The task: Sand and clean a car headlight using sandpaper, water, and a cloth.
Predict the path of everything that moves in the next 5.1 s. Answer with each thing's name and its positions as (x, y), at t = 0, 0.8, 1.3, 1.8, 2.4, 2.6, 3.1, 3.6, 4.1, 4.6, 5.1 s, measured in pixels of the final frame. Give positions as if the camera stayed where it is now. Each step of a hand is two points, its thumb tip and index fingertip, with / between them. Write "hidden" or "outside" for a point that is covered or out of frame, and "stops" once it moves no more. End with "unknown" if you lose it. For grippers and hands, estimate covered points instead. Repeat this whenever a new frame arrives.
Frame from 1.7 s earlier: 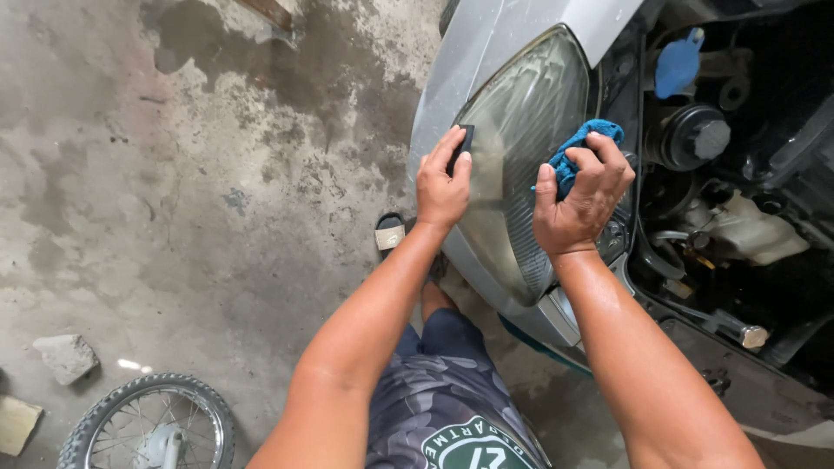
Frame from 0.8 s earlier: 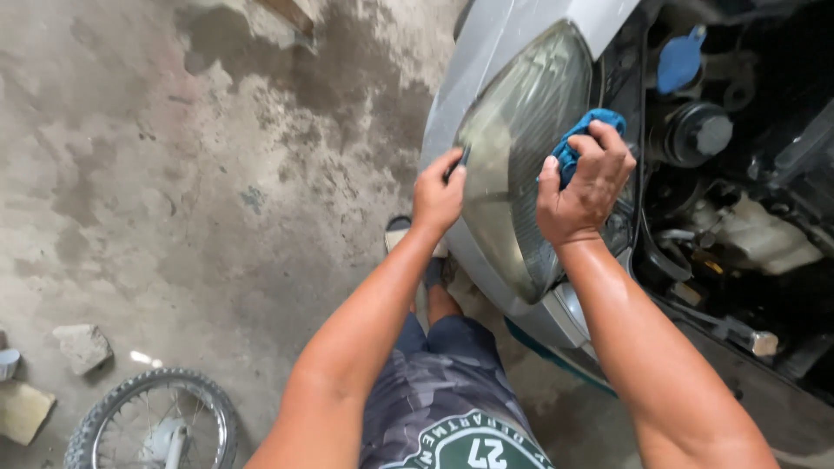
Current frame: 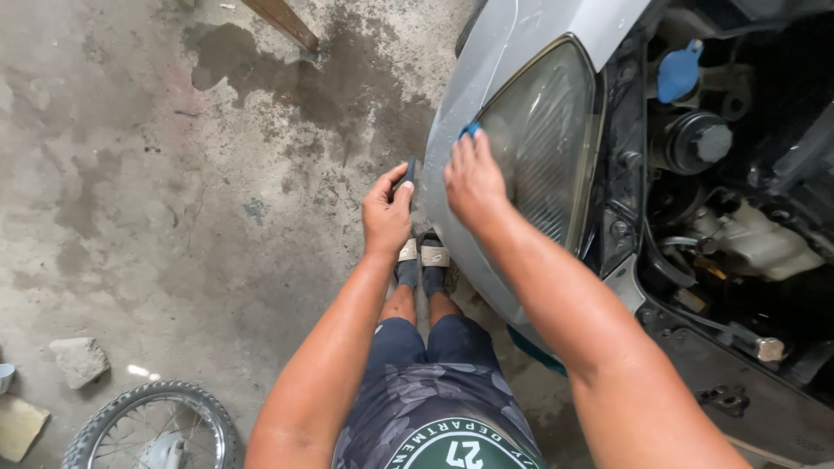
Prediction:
small dark folded sandpaper: (407, 175) (409, 178) (420, 182) (482, 170) (482, 147) (487, 223) (474, 205) (466, 178) (466, 166) (464, 154) (459, 149)
blue cloth: (472, 135) (521, 157) (521, 220) (573, 119) (551, 116) (552, 119) (549, 121) (549, 124) stops
left hand: (410, 183)/(408, 165) (409, 186)/(407, 168) (422, 193)/(419, 172) (488, 185)/(482, 160) (489, 170)/(483, 144) (493, 238)/(490, 216) (487, 224)/(482, 202) (470, 191)/(463, 170) (468, 178)/(464, 156) (465, 163)/(462, 143) (460, 161)/(457, 140)
right hand: (452, 183)/(455, 159) (515, 207)/(500, 177) (512, 261)/(499, 232) (552, 150)/(568, 113) (532, 147)/(546, 116) (532, 147)/(544, 117) (532, 149)/(541, 116) (518, 154)/(535, 122) (513, 158)/(520, 127) stops

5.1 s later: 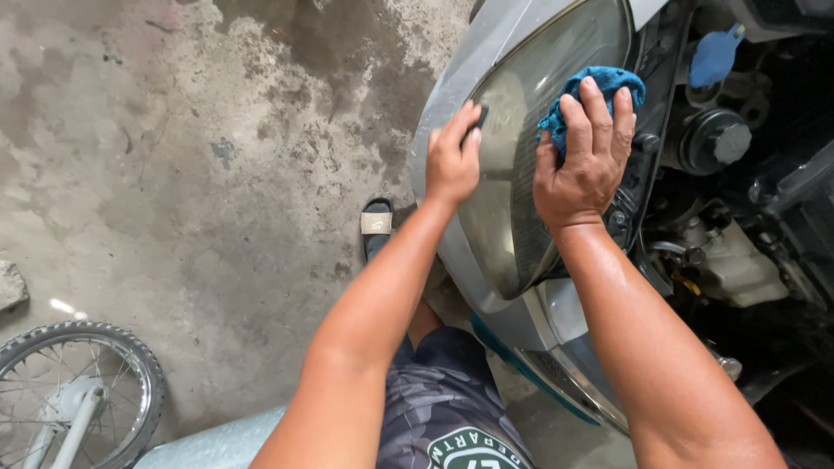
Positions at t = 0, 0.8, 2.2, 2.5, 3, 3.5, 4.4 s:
small dark folded sandpaper: (477, 120) (459, 167) (457, 142) (462, 135) (455, 158) (453, 157) (450, 173)
left hand: (475, 133)/(476, 109) (465, 179)/(462, 157) (458, 157)/(455, 134) (464, 149)/(463, 128) (458, 171)/(455, 147) (456, 169)/(454, 146) (455, 180)/(452, 159)

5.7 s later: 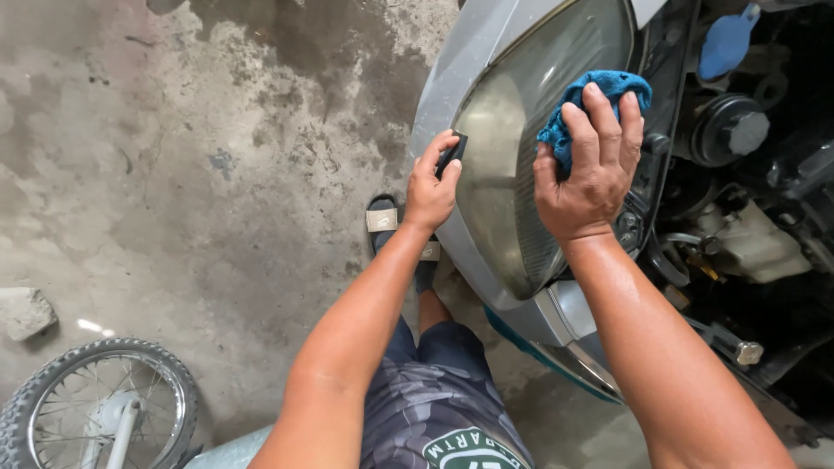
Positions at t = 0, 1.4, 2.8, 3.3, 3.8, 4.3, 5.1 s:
small dark folded sandpaper: (453, 150) (473, 125) (511, 95) (511, 134) (512, 156) (494, 173) (492, 138)
left hand: (456, 160)/(455, 136) (473, 136)/(471, 110) (508, 120)/(512, 86) (513, 148)/(515, 118) (512, 174)/(515, 146) (493, 186)/(494, 159) (487, 163)/(492, 133)

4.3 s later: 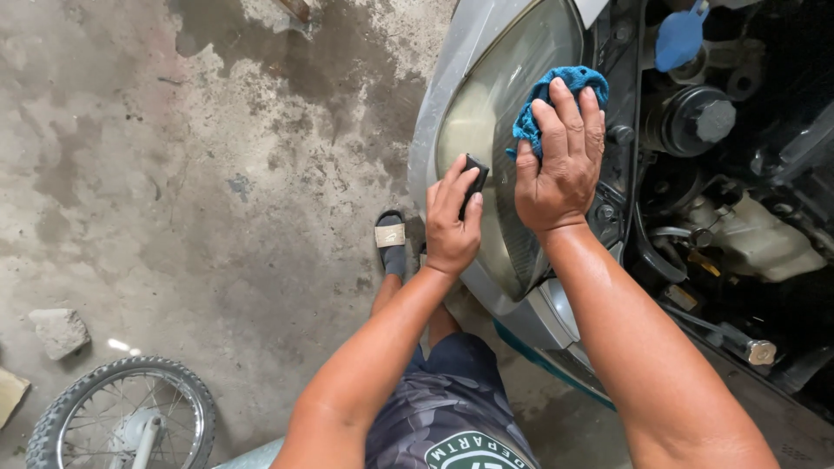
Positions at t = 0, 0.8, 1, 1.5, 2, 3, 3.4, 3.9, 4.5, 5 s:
small dark folded sandpaper: (474, 175) (471, 141) (482, 122) (476, 118) (475, 103) (448, 150) (443, 150) (389, 178) (398, 188) (425, 198)
blue cloth: (558, 103) (557, 104) (558, 103) (557, 108) (556, 109) (557, 112) (558, 107) (467, 71) (490, 63) (542, 146)
left hand: (475, 187)/(474, 161) (468, 165)/(470, 136) (480, 136)/(481, 106) (474, 132)/(474, 103) (472, 118)/(472, 88) (449, 162)/(448, 136) (445, 160)/(440, 137) (389, 185)/(388, 165) (397, 197)/(397, 178) (430, 212)/(422, 189)
right hand: (524, 141)/(535, 103) (523, 143)/(535, 106) (523, 145)/(534, 108) (524, 145)/(536, 111) (522, 146)/(534, 109) (524, 146)/(537, 111) (526, 143)/(537, 108) (440, 125)/(444, 93) (463, 123)/(475, 106) (522, 199)/(515, 162)

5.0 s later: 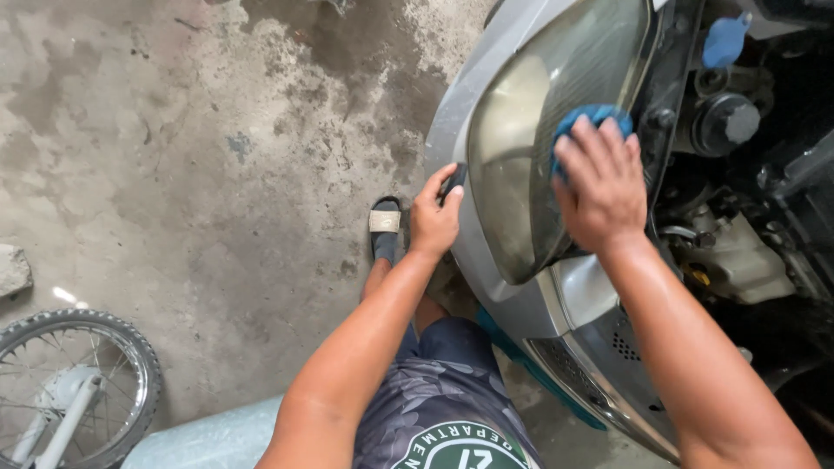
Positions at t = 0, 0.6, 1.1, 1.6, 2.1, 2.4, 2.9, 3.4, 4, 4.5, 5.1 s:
small dark folded sandpaper: (455, 179) (502, 167) (511, 131) (509, 105) (498, 102) (490, 175) (479, 161) (478, 147) (485, 105) (474, 129) (467, 180)
blue cloth: (590, 133) (602, 100) (601, 101) (592, 96) (578, 102) (585, 98) (594, 94) (591, 94) (597, 91) (591, 95) (571, 94)
left hand: (458, 193)/(453, 170) (512, 189)/(510, 164) (523, 148)/(524, 119) (519, 124)/(517, 96) (501, 131)/(495, 106) (497, 192)/(492, 171) (488, 173)/(483, 150) (482, 156)/(476, 135) (486, 122)/(483, 100) (476, 142)/(470, 120) (474, 191)/(468, 171)
right hand: (559, 184)/(561, 145) (571, 128)/(593, 94) (573, 125)/(595, 91) (566, 123)/(590, 89) (562, 117)/(587, 88) (565, 112)/(587, 85) (568, 116)/(589, 87) (566, 118)/(586, 88) (571, 117)/(593, 88) (554, 120)/(568, 90) (530, 129)/(537, 104)

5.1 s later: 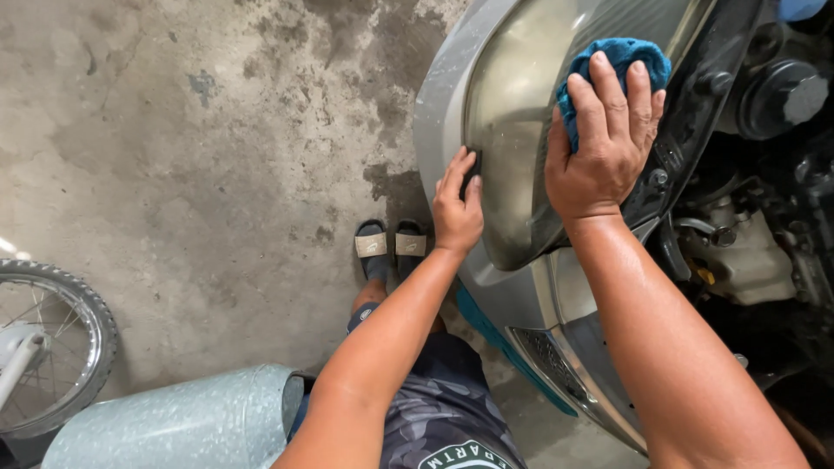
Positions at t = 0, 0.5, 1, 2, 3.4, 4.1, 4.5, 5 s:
small dark folded sandpaper: (470, 164) (466, 158) (470, 152) (475, 111) (493, 74) (500, 161) (509, 162) (508, 156)
blue cloth: (612, 78) (606, 82) (609, 83) (609, 84) (608, 93) (606, 102) (610, 93) (612, 94)
left hand: (477, 177)/(473, 153) (472, 161)/(467, 136) (476, 163)/(469, 138) (477, 125)/(471, 98) (490, 100)/(492, 73) (505, 170)/(505, 143) (514, 185)/(518, 154) (509, 170)/(512, 141)
right hand: (556, 115)/(569, 86) (555, 115)/(567, 88) (554, 117)/(567, 90) (558, 124)/(566, 93) (555, 127)/(567, 98) (555, 131)/(568, 102) (555, 131)/(573, 98) (558, 131)/(575, 96)

